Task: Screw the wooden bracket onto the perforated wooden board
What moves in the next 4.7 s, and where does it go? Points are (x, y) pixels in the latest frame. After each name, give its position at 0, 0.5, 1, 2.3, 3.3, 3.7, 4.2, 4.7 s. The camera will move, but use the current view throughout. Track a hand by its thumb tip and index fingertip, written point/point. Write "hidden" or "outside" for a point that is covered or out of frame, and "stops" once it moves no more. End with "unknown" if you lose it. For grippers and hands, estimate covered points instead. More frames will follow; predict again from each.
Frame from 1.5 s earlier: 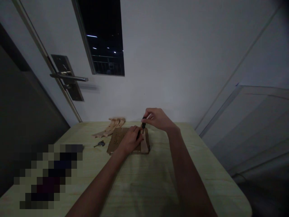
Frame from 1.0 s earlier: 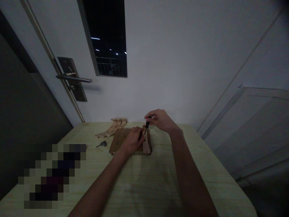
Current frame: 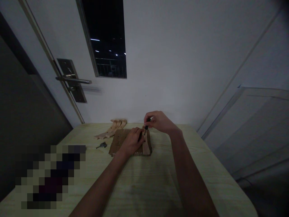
right hand: (145, 124)/(145, 125) (148, 123)/(143, 119) (144, 123)/(146, 123) (144, 122)/(144, 120) (147, 122)/(142, 119) (146, 122)/(144, 119) (144, 123)/(144, 120) (143, 122)/(147, 119)

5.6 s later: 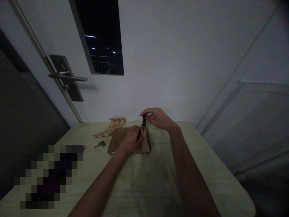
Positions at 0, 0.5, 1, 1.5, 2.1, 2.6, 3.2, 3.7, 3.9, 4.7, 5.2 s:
right hand: (149, 118)/(140, 117) (148, 118)/(141, 117) (145, 119)/(146, 117) (144, 119)/(140, 117) (145, 118)/(142, 114) (143, 119)/(145, 118) (143, 120)/(147, 118) (143, 120)/(147, 118) (143, 119)/(147, 118) (144, 119)/(142, 119) (147, 118)/(140, 116)

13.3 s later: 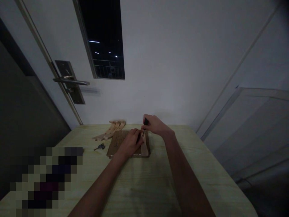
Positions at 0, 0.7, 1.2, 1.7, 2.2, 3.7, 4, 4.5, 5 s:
right hand: (143, 128)/(144, 125) (143, 127)/(140, 124) (141, 125)/(144, 123) (143, 120)/(142, 123) (140, 122)/(142, 124) (142, 127)/(144, 125) (146, 128)/(142, 123) (142, 128)/(144, 125) (142, 128)/(141, 127)

